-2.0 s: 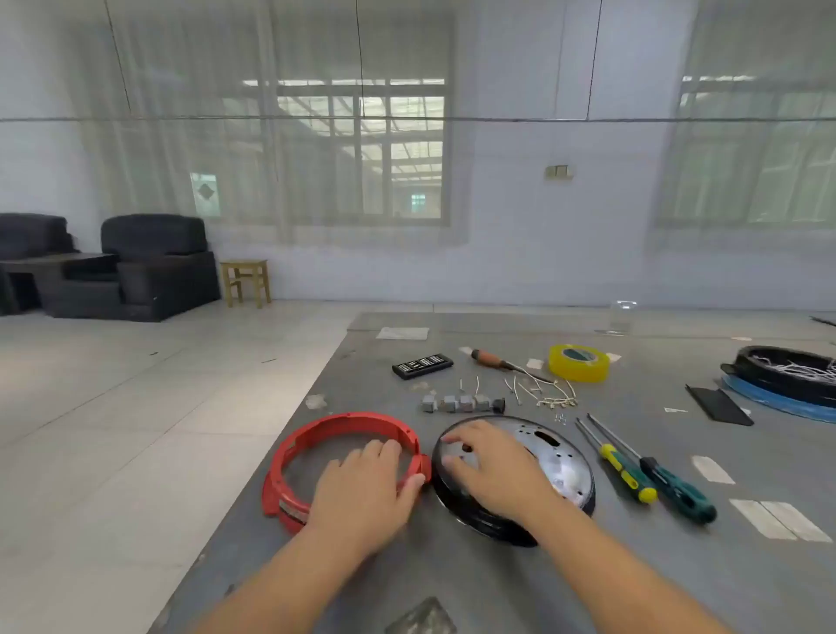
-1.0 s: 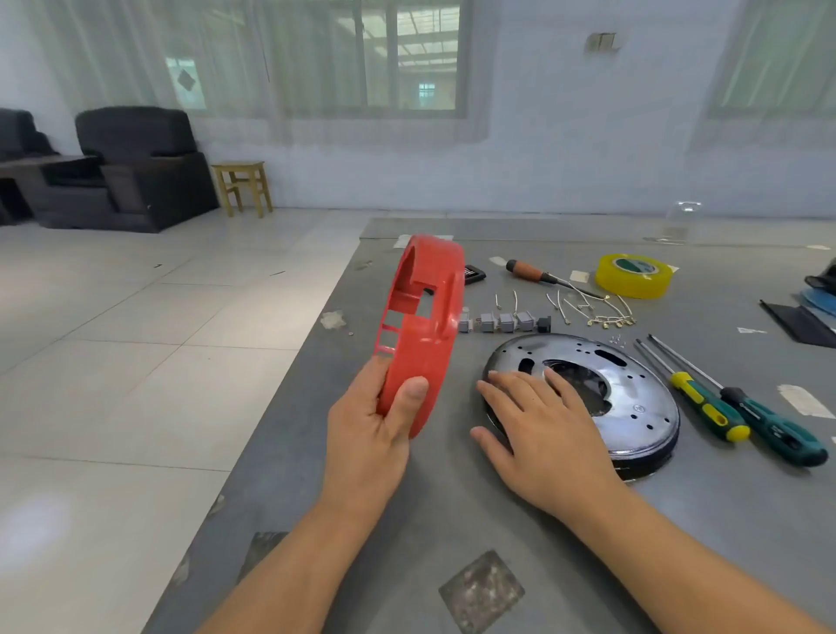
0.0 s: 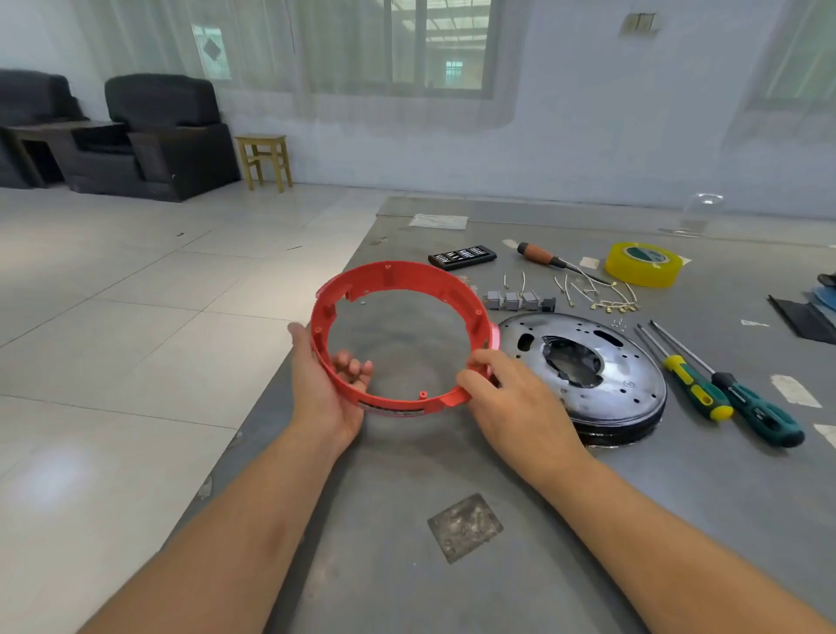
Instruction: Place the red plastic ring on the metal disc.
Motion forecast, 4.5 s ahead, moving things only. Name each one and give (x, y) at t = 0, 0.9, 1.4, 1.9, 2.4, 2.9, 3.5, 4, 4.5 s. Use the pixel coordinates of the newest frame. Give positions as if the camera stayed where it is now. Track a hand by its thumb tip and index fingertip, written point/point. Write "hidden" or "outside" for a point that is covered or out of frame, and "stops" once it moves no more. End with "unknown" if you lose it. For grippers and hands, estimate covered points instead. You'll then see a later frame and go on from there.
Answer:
red plastic ring: (404, 336) (418, 351) (427, 355) (493, 402) stops
black-rimmed metal disc: (577, 374) (577, 374) (595, 332) (533, 335) (502, 319) (461, 245) (460, 299) (463, 319) (464, 328)
left hand: (296, 323)/(335, 333) (447, 395)/(438, 399) (449, 402)/(439, 406) (433, 387)/(463, 331) (401, 348)/(434, 304) (412, 300)/(413, 289) (388, 311)/(402, 314) (395, 348)/(401, 332) (407, 322)/(404, 313)
right hand: (482, 398)/(473, 389) (503, 401)/(541, 351) (522, 380)/(558, 325) (488, 406)/(507, 330) (517, 381)/(581, 281) (539, 300)/(554, 258) (562, 304)/(545, 310) (558, 321)/(546, 323) (543, 335)/(543, 344)

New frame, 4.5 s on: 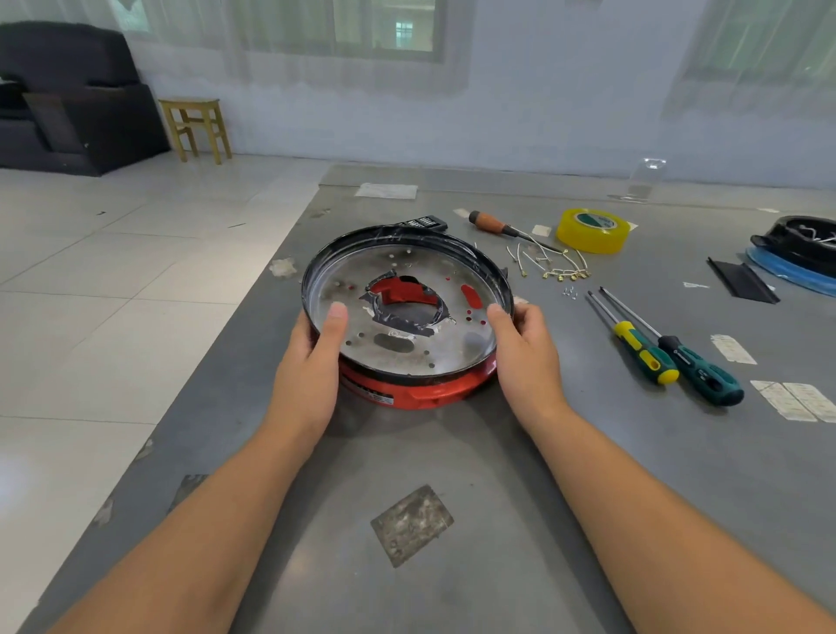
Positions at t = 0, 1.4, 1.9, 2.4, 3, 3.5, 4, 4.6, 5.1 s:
red plastic ring: (415, 393) (415, 393) (415, 393) (415, 393) (415, 393) (415, 393) (415, 393) (449, 382) (455, 390)
black-rimmed metal disc: (408, 305) (412, 339) (412, 335) (414, 332) (418, 321) (424, 286) (422, 293) (396, 295) (406, 312)
left hand: (340, 302)/(341, 292) (318, 244)/(347, 259) (443, 406)/(436, 397) (433, 403)/(430, 393) (429, 394)/(429, 388) (414, 382)/(419, 379) (427, 385)/(426, 376) (407, 366)/(400, 370) (419, 379)/(406, 386)
right hand: (493, 308)/(493, 318) (507, 326)/(504, 329) (522, 293)/(494, 315) (499, 311)/(481, 320) (502, 314)/(486, 305) (526, 309)/(521, 281) (514, 310)/(497, 295) (469, 385)/(469, 369) (479, 381)/(508, 299)

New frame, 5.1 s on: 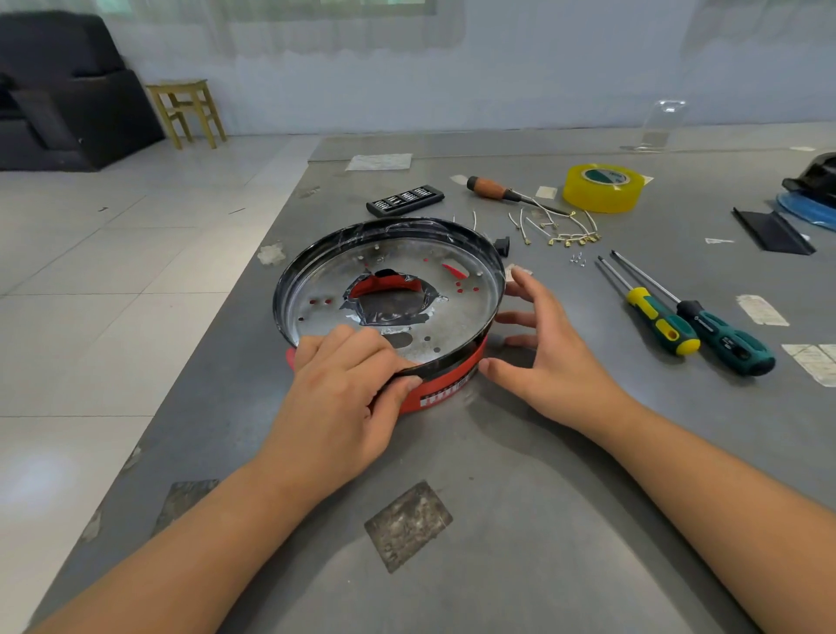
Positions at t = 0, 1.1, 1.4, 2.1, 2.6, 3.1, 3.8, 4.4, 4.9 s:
red plastic ring: (438, 388) (415, 389) (430, 380) (429, 402) (415, 417) stops
black-rimmed metal disc: (389, 298) (395, 309) (384, 297) (379, 293) (396, 301) (410, 316) (403, 322) (405, 331) (404, 330)
left hand: (408, 370)/(396, 377) (417, 389)/(410, 384) (413, 376)/(408, 370) (406, 379)/(403, 372) (414, 390)/(408, 381) (426, 409)/(424, 401) (392, 409)/(390, 416) (392, 418)/(390, 423) (389, 417)/(388, 423)
right hand: (478, 365)/(506, 273) (457, 380)/(507, 261) (463, 375)/(495, 302) (481, 393)/(489, 369) (494, 389)/(543, 280) (461, 396)/(465, 384) (457, 400)/(461, 401) stops

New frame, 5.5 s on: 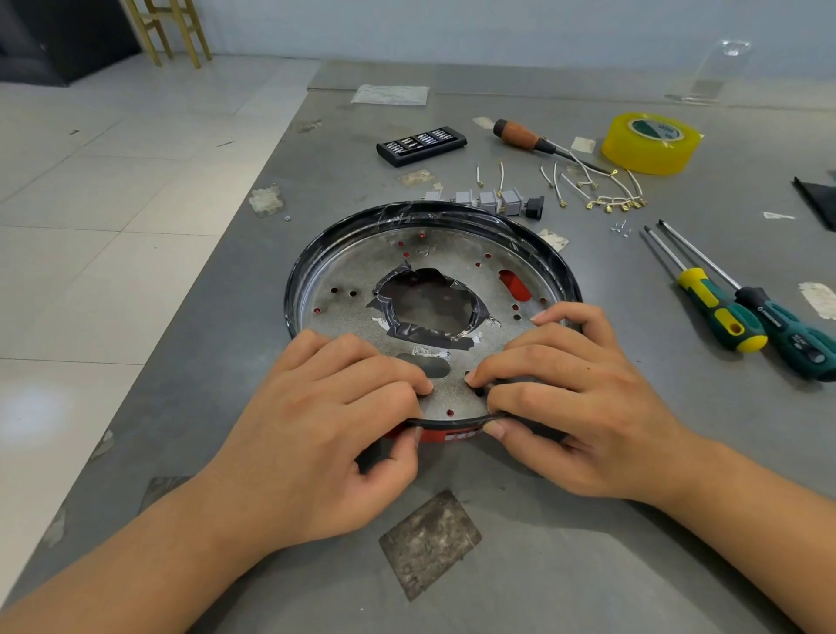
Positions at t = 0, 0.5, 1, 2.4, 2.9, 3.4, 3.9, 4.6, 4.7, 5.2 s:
small silver screw: hidden hidden hidden hidden hidden hidden hidden hidden (600, 238) (463, 360)
left hand: (412, 423)/(405, 423) (411, 421)/(405, 418) (419, 424)/(412, 414) (425, 418)/(424, 414) (436, 417)/(415, 402) (446, 417)/(414, 404) (445, 414)/(415, 400) (445, 414)/(415, 399) (446, 415)/(416, 401) (447, 421)/(416, 400)
right hand: (487, 408)/(492, 405) (488, 407)/(491, 402) (485, 408)/(490, 404) (484, 407)/(488, 401) (486, 406)/(487, 397) (610, 278)/(581, 266) (641, 227)/(647, 220) (626, 224)/(631, 230) (603, 227)/(610, 233) (472, 348)/(480, 343)

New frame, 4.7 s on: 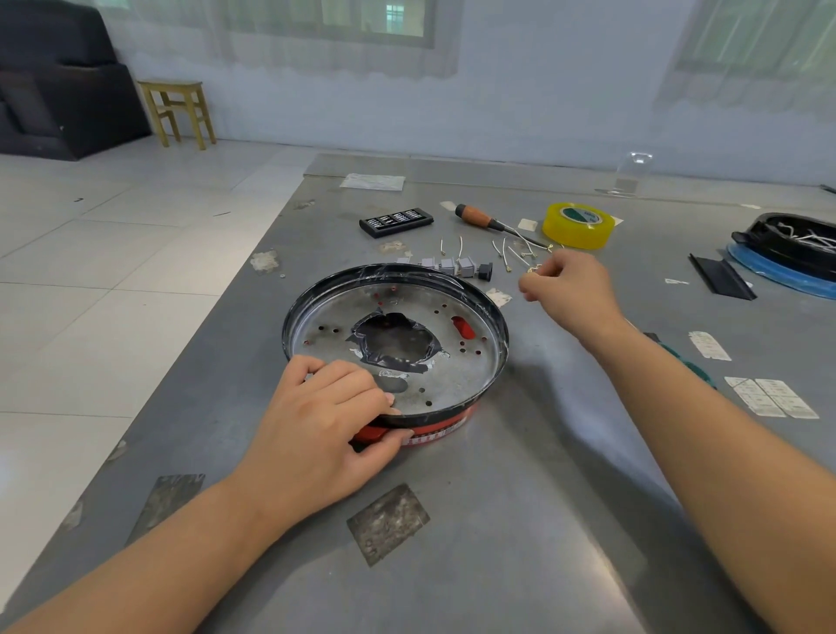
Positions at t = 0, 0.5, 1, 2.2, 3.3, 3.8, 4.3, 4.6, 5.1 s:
small silver screw: (525, 293) (415, 374) (400, 377) (397, 409) (397, 409) (397, 407) (407, 409) stops
left hand: (402, 419)/(380, 411) (403, 422)/(381, 410) (403, 421)/(380, 411) (409, 432)/(379, 398) (409, 434)/(379, 400) (404, 430)/(383, 404) (402, 424)/(398, 406) stops
right hand: (526, 285)/(532, 289) (422, 366)/(428, 362) (403, 379)/(400, 375) (399, 408)/(397, 406) (406, 412)/(401, 403) (404, 410)/(400, 402) (535, 303)/(534, 299) (602, 351)/(610, 345) (616, 353)/(606, 341)

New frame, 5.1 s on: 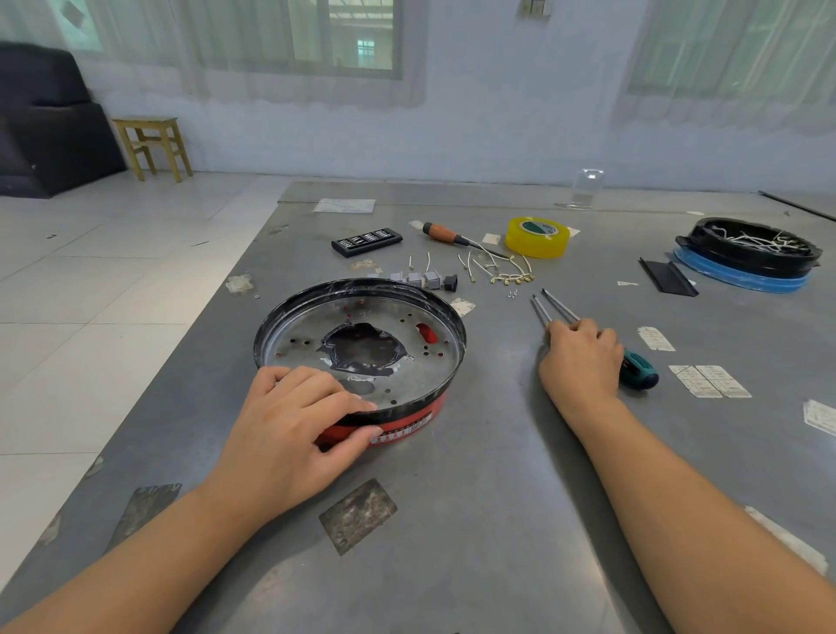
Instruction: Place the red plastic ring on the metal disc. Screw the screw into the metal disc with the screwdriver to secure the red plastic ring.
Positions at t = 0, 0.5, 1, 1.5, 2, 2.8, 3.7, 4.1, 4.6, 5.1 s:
yellow and green screwdriver: (554, 327) (484, 287) (368, 307) (377, 277) (369, 292) (375, 290) (364, 314) (362, 316) (346, 316) (362, 319)
left hand: (373, 421)/(364, 409) (344, 390)/(360, 363) (308, 360)/(326, 338) (365, 405)/(355, 372) (369, 426)/(358, 415) (369, 424)/(350, 417) (371, 422)/(351, 412) (373, 405)/(352, 420) (356, 389)/(331, 414) (377, 422)/(338, 412)
right hand: (568, 349)/(560, 339) (515, 312)/(509, 284) (425, 284)/(431, 268) (408, 266)/(443, 218) (398, 282)/(425, 217) (381, 286)/(404, 194) (348, 246)/(349, 218) (319, 229)/(330, 239) (293, 222)/(319, 240) (363, 212)/(320, 180)

